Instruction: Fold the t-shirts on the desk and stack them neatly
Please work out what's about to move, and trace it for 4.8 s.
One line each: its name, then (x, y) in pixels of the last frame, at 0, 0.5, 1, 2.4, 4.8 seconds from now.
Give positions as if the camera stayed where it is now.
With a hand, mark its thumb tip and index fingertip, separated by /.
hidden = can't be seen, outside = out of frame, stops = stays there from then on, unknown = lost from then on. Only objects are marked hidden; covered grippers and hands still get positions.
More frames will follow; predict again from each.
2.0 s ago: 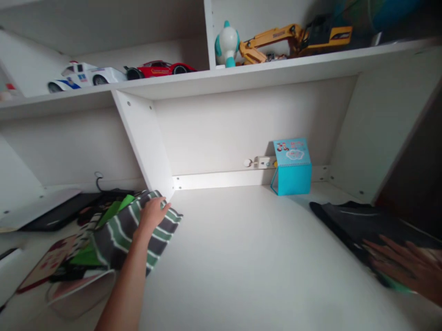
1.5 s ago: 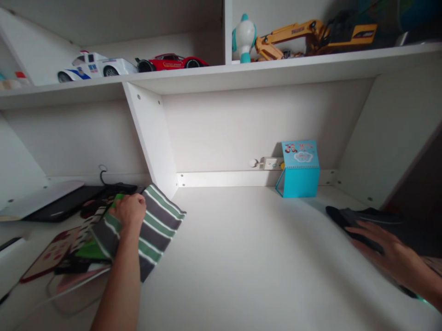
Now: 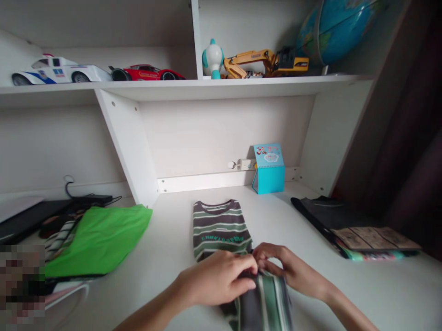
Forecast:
green and grey striped t-shirt: (231, 253) (233, 265) (229, 265) (259, 225) (233, 245)
left hand: (253, 285)/(259, 280) (208, 211)/(208, 205) (232, 231)/(237, 222) (141, 70)/(132, 66) (254, 187)/(259, 188)
right hand: (259, 264)/(258, 272) (255, 229)/(254, 227) (242, 217)/(239, 197) unknown

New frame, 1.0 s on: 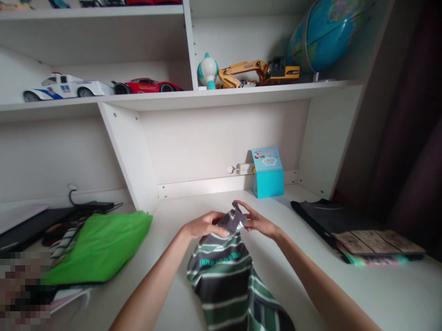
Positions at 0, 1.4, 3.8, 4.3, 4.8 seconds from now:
green and grey striped t-shirt: (227, 271) (249, 230) (227, 251) (263, 245) (225, 184)
left hand: (228, 236)/(233, 228) (136, 91)/(130, 87) (246, 192)/(252, 193) (174, 180)/(176, 178) (148, 191)/(160, 178)

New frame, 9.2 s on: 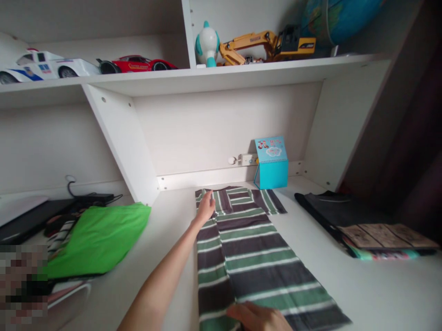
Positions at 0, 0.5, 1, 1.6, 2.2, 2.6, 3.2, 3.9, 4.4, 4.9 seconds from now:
green and grey striped t-shirt: (250, 257) (243, 256) (242, 253) (251, 258) (239, 260) (233, 264) (233, 260) (229, 257) (231, 245) (231, 245)
left hand: (215, 200)/(213, 190) (214, 217)/(209, 208) (211, 217)/(206, 208) unknown

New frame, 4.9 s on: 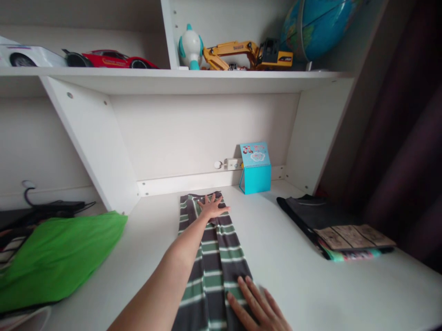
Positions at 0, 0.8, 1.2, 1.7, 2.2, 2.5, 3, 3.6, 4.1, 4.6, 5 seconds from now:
green and grey striped t-shirt: (213, 256) (208, 275) (207, 285) (210, 245) (213, 241) (214, 236) (211, 256) (215, 253) (219, 251) (268, 262) (329, 220)
left hand: (230, 208)/(223, 197) outside outside (194, 216)/(194, 214) (193, 216)/(192, 211) (193, 206)/(194, 200) (184, 211)/(190, 204) (194, 244)/(196, 235) (196, 245)/(197, 233) (241, 254)/(235, 229) (298, 222)/(292, 199)
right hand: outside/(226, 300) outside unknown

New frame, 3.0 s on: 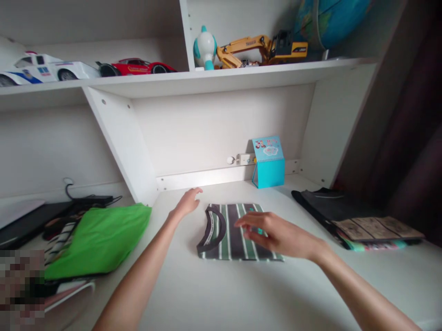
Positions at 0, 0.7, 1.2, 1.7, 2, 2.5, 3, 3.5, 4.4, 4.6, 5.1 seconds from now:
green and grey striped t-shirt: (236, 234) (235, 237) (238, 236) (288, 245) (352, 209) (354, 214) stops
left hand: (203, 201)/(208, 195) (214, 230)/(215, 223) (216, 231)/(216, 221) (259, 239)/(252, 217) (315, 210)/(308, 189) unknown
right hand: (248, 232)/(236, 229) (260, 240)/(259, 242) (260, 229)/(259, 228) (307, 228)/(294, 224) (376, 200)/(361, 193) (378, 203)/(366, 196) unknown

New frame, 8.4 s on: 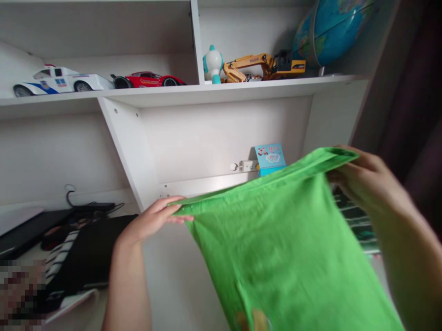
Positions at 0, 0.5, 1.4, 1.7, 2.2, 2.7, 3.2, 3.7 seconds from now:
bright green t-shirt: (283, 253) (223, 196) (234, 256) (232, 258) (240, 260) (235, 254) stops
left hand: (181, 203)/(189, 201) (168, 216)/(180, 209) (213, 222)/(208, 215) (185, 215)/(178, 212) (205, 216)/(202, 215) (205, 219)/(203, 211) unknown
right hand: (321, 158)/(315, 160) (291, 201)/(281, 192) (249, 262)/(243, 239) (248, 262)/(244, 240) (270, 284)/(256, 257) (208, 215)/(208, 208) (211, 205)/(210, 199) (213, 206)/(214, 199)

